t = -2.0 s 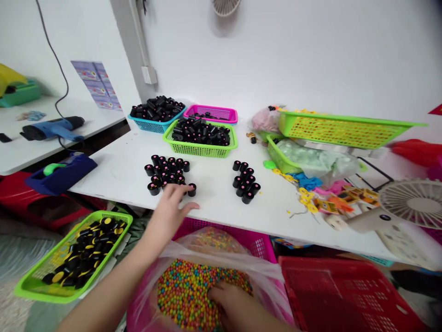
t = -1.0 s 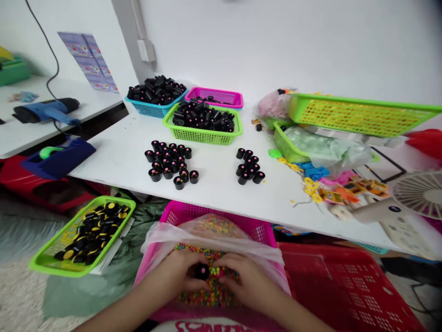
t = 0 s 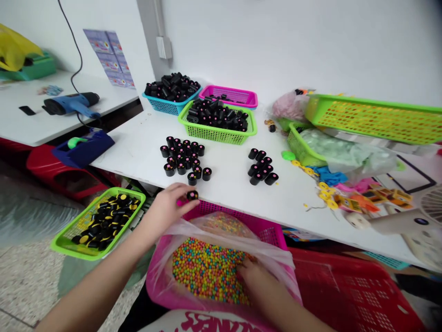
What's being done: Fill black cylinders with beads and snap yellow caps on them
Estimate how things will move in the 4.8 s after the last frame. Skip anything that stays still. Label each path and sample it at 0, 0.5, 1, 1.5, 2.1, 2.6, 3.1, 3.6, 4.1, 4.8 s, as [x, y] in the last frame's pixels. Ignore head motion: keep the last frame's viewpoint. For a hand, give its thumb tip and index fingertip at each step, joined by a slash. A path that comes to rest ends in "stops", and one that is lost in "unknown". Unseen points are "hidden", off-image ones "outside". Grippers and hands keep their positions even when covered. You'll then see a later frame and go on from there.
black cylinder with pink dot: [256, 179] [256, 179] [236, 218] [210, 272] [210, 265] [182, 175] hidden hidden hidden hidden
black cylinder with pink dot: [253, 170] [253, 170] [253, 170] [253, 170] [253, 170] [253, 170] [254, 171] [219, 225] [209, 274] [207, 245]
left hand: [199, 202]/[197, 192] [232, 180]/[222, 167] [253, 191]/[255, 188] [208, 289]/[216, 270] [211, 278]/[217, 262] [192, 181]/[187, 169] [255, 182]/[257, 165] [223, 232]/[229, 226] [210, 284]/[216, 277] [208, 253]/[214, 241]
right hand: [252, 281]/[238, 279] [233, 289]/[220, 282] [233, 289]/[218, 284] [233, 278]/[219, 271] [243, 276]/[222, 265] [238, 284]/[226, 274] [227, 286]/[212, 283] [239, 277]/[226, 268] [223, 284]/[214, 270] [255, 270]/[236, 266]

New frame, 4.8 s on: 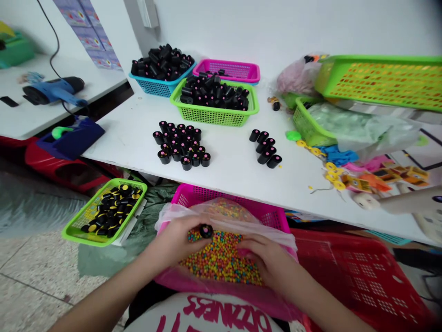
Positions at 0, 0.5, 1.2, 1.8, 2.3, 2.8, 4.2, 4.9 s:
black cylinder with pink dot: [206, 231] [179, 162] hidden hidden hidden hidden hidden hidden
black cylinder with pink dot: [264, 158] [264, 158] [264, 155] [208, 259] [213, 253] [188, 186] hidden hidden
black cylinder with pink dot: [274, 161] [274, 161] [274, 161] [274, 161] [274, 161] [274, 161] [273, 160] [205, 256]
left hand: [207, 238]/[213, 227] [191, 168]/[181, 156] [267, 162]/[269, 154] [204, 270]/[218, 255] [210, 265]/[220, 249] [192, 196]/[193, 183] [275, 167]/[278, 161] [213, 269]/[216, 253]
right hand: [255, 252]/[236, 249] [235, 265]/[222, 264] [230, 271]/[217, 263] [231, 258]/[219, 250] [232, 261]/[216, 250] [253, 261]/[240, 259] [228, 272]/[213, 269] [230, 255]/[212, 245]

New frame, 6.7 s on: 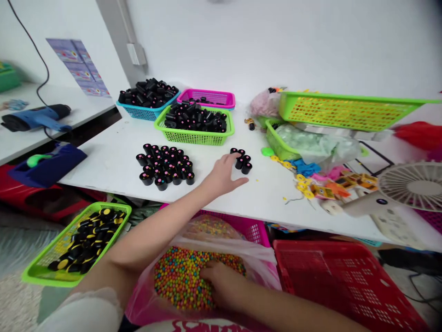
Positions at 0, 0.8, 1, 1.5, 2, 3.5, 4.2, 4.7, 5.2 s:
black cylinder with pink dot: [239, 163] [196, 230] [183, 275] [184, 286] [175, 258] hidden hidden hidden hidden
black cylinder with pink dot: [247, 168] [247, 168] [247, 168] [247, 168] [247, 168] [192, 256] [174, 268] [144, 184] hidden
left hand: [244, 182]/[239, 157] [199, 237]/[204, 222] [185, 286]/[190, 269] [191, 303]/[198, 277] [181, 267]/[184, 250] [195, 269]/[205, 250] [184, 275]/[189, 257] [163, 189]/[152, 177] [219, 162]/[225, 148]
right hand: [211, 294]/[203, 290] [220, 291]/[201, 287] [212, 292]/[199, 286] [196, 298]/[184, 286] [238, 284]/[221, 278] [216, 274]/[205, 268] [224, 273]/[207, 268] [223, 285]/[209, 283] [209, 299]/[199, 294]

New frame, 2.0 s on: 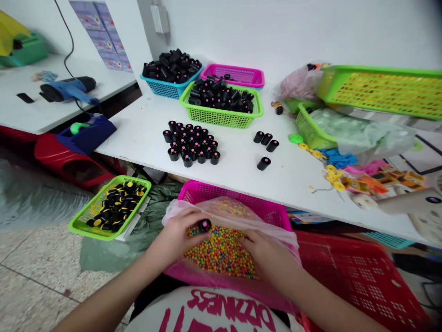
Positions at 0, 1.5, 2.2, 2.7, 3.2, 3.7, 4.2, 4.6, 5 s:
black cylinder with pink dot: [264, 163] [221, 229] [210, 233] [175, 158] hidden hidden hidden hidden hidden
black cylinder with pink dot: [258, 137] [258, 137] [258, 137] [258, 137] [258, 137] [259, 145] [212, 246] [214, 247] [208, 235]
left hand: [208, 234]/[211, 220] [221, 238]/[230, 223] [211, 240]/[216, 227] [189, 165]/[179, 152] [249, 141]/[258, 126] [263, 152]/[266, 145] [210, 255]/[221, 244] [214, 259]/[223, 247] [207, 242]/[216, 229]
right hand: [256, 257]/[240, 250] [239, 245]/[228, 239] [247, 245]/[229, 239] [240, 256]/[226, 253] [228, 264]/[218, 260] [236, 261]/[221, 252] [240, 246]/[223, 241] [229, 253]/[217, 243] [254, 249]/[239, 244]

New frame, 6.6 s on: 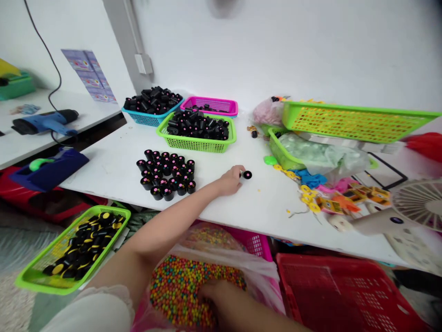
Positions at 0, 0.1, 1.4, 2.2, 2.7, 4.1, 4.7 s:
black cylinder with pink dot: [240, 175] [232, 185] [179, 293] [146, 198] [156, 193] hidden hidden
black cylinder with pink dot: [247, 174] [247, 183] [247, 183] [247, 183] [247, 183] [174, 323] [173, 321]
left hand: [240, 187]/[246, 173] [231, 195]/[238, 181] [180, 312]/[200, 270] [156, 202]/[138, 178] [160, 200]/[141, 176] outside/[186, 318] outside/[187, 313]
right hand: [209, 328]/[200, 313] [212, 323]/[199, 312] [185, 316]/[166, 320] [240, 299]/[225, 293] [221, 307]/[209, 304] [210, 318]/[192, 316] [187, 326]/[171, 321]

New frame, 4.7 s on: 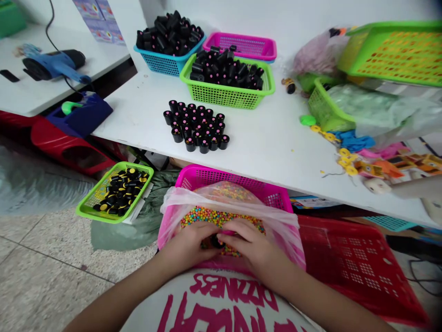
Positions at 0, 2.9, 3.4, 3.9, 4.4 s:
black cylinder with pink dot: [216, 241] hidden hidden [245, 156] [246, 161]

